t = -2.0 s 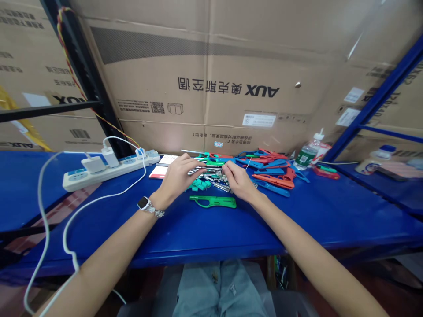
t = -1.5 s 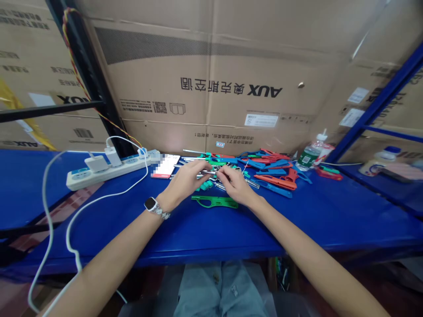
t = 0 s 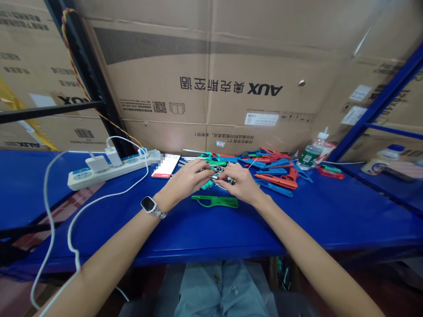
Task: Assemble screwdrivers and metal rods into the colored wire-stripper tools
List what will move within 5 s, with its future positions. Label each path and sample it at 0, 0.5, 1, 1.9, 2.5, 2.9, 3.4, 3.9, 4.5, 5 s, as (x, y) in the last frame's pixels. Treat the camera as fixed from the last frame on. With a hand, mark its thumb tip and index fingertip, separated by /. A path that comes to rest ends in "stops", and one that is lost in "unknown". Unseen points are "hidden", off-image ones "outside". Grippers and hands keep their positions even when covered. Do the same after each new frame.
silver metal tube: (211, 176) (210, 178) (211, 180) (203, 172) hidden hidden hidden hidden (206, 177) (206, 175)
small wired insert with thin white stem: (221, 178) (222, 180) (221, 181) (235, 178) (224, 180) (222, 180) (232, 164) (231, 165) (224, 177) (225, 174)
left hand: (212, 177)/(215, 176) (210, 178)/(217, 178) (217, 184)/(214, 182) (207, 171)/(205, 172) (207, 169)/(205, 174) (207, 168)/(204, 174) (210, 169)/(206, 178) (208, 174)/(216, 174) stops
right hand: (215, 180)/(220, 185) (215, 183)/(220, 186) (214, 183)/(218, 187) (234, 181)/(232, 178) (219, 180)/(216, 179) (218, 181)/(214, 180) (230, 163)/(219, 164) (228, 165)/(223, 168) (223, 178)/(218, 179) (226, 177)/(219, 181)

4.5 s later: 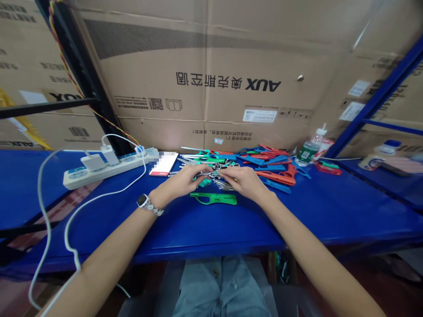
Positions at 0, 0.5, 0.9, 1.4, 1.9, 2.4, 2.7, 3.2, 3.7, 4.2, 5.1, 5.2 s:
silver metal tube: (204, 174) (204, 172) (207, 176) (200, 170) (192, 166) (191, 164) (197, 163) (199, 173) (195, 180) (197, 187) (199, 187) (200, 190)
small wired insert with thin white stem: (223, 174) (223, 171) (220, 175) (223, 177) (221, 178) (220, 175) (211, 176) (224, 170) (221, 186) (220, 188) (220, 191) (219, 192)
left hand: (208, 176)/(215, 174) (208, 174)/(213, 172) (210, 178)/(215, 177) (206, 170)/(208, 172) (199, 167)/(200, 168) (200, 162)/(199, 164) (205, 161)/(204, 164) (204, 176)/(204, 179) (203, 183)/(200, 187) (202, 192)/(202, 192) (210, 194)/(211, 186) (210, 196)/(210, 190)
right hand: (222, 175)/(216, 176) (224, 175)/(217, 179) (218, 177)/(213, 178) (216, 184)/(215, 170) (216, 183)/(219, 168) (212, 177)/(217, 167) (202, 182)/(205, 178) (222, 171)/(219, 170) (215, 191)/(219, 191) (213, 193)/(220, 197) (217, 193)/(217, 196) (217, 194)/(217, 196)

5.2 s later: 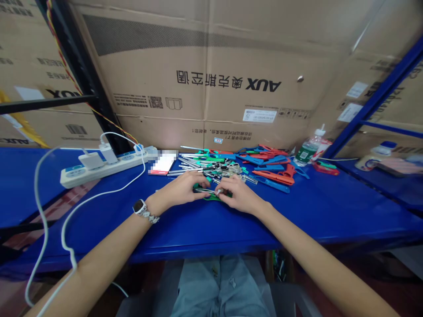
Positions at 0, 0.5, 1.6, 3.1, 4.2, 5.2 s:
green plastic tool shell: (212, 195) (214, 195) (216, 196) (221, 193) stops
silver metal tube: (200, 189) (200, 190) hidden (176, 193) (177, 191) (173, 192)
small wired insert with thin white stem: (219, 191) (219, 192) (218, 189) (219, 185) (223, 184) (226, 185)
left hand: (210, 195)/(210, 189) (212, 191)/(210, 195) (213, 196)/(212, 196) (217, 199)/(219, 200) (218, 200)/(218, 201) (224, 188)/(218, 189)
right hand: (217, 193)/(216, 195) (218, 198)/(218, 194) (218, 192)/(216, 190) (221, 189)/(211, 184) (223, 185)/(218, 182) (227, 190)/(225, 187)

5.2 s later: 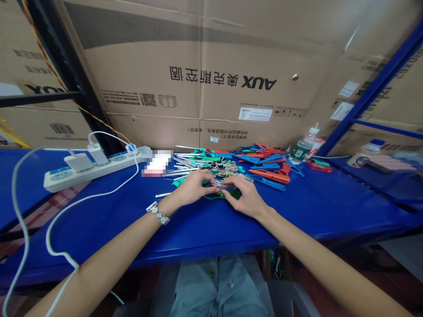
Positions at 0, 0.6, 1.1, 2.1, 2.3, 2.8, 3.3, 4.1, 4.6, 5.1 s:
green plastic tool shell: (217, 192) (218, 193) (215, 192) (215, 193) (215, 193) (220, 193) (222, 192) (220, 192) (212, 191) (202, 192)
silver metal tube: (169, 194) (164, 197) hidden hidden (158, 200) (164, 198) (163, 196) (162, 196) hidden hidden
left hand: (221, 189)/(215, 190) (217, 198)/(215, 190) (215, 197)/(211, 191) (214, 198)/(211, 191) (214, 197)/(211, 190) (214, 196)/(213, 193) (216, 195)/(216, 193) (215, 194)/(216, 190) (215, 196)/(216, 186) (194, 189)/(197, 191)
right hand: (224, 190)/(222, 188) (225, 193)/(221, 192) (223, 193)/(216, 191) (223, 194)/(216, 193) (222, 198)/(215, 190) (225, 199)/(217, 185) (228, 194)/(220, 181) (223, 197)/(224, 195) (218, 190)/(214, 181) (202, 189)/(199, 189)

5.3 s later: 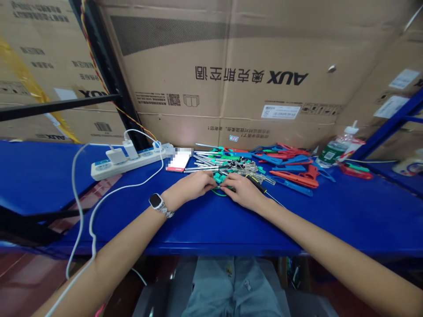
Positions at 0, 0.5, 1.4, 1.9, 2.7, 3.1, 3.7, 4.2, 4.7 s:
green plastic tool shell: (221, 190) (222, 191) (223, 190) (224, 191) (223, 192) (225, 192) (227, 192) (237, 194) (237, 195)
silver metal tube: hidden (173, 192) (175, 188) (203, 187) (200, 187) (207, 188) (181, 189) stops
left hand: (214, 185)/(214, 191) (214, 188)/(216, 193) (211, 190)/(218, 189) (208, 188)/(212, 189) (213, 187)/(214, 192) (218, 188)/(220, 186) (216, 192)/(218, 194) stops
right hand: (221, 188)/(219, 190) (223, 188)/(221, 191) (227, 186)/(228, 193) (227, 189)/(225, 194) (227, 190)/(226, 195) (226, 190)/(224, 192) (231, 190)/(229, 192) stops

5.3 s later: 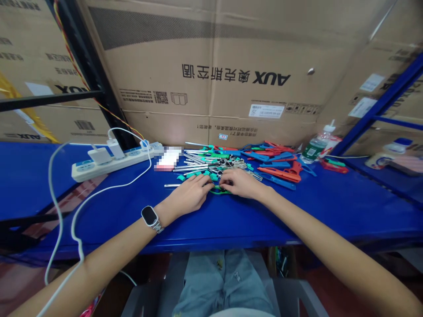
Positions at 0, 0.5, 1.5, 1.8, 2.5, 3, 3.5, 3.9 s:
silver metal tube: (174, 185) (175, 186) (176, 185) (196, 184) (191, 184) (190, 184) (196, 184) (195, 184)
left hand: (208, 191)/(214, 188) (210, 192)/(214, 189) (217, 193)/(219, 189) (204, 188)/(209, 182) (203, 184)/(208, 186) (205, 185)/(210, 188) (200, 185)/(210, 180) (202, 184)/(208, 186)
right hand: (222, 186)/(221, 188) (221, 195)/(221, 191) (222, 192)/(222, 191) (223, 193)/(221, 191) (224, 190)/(223, 194) stops

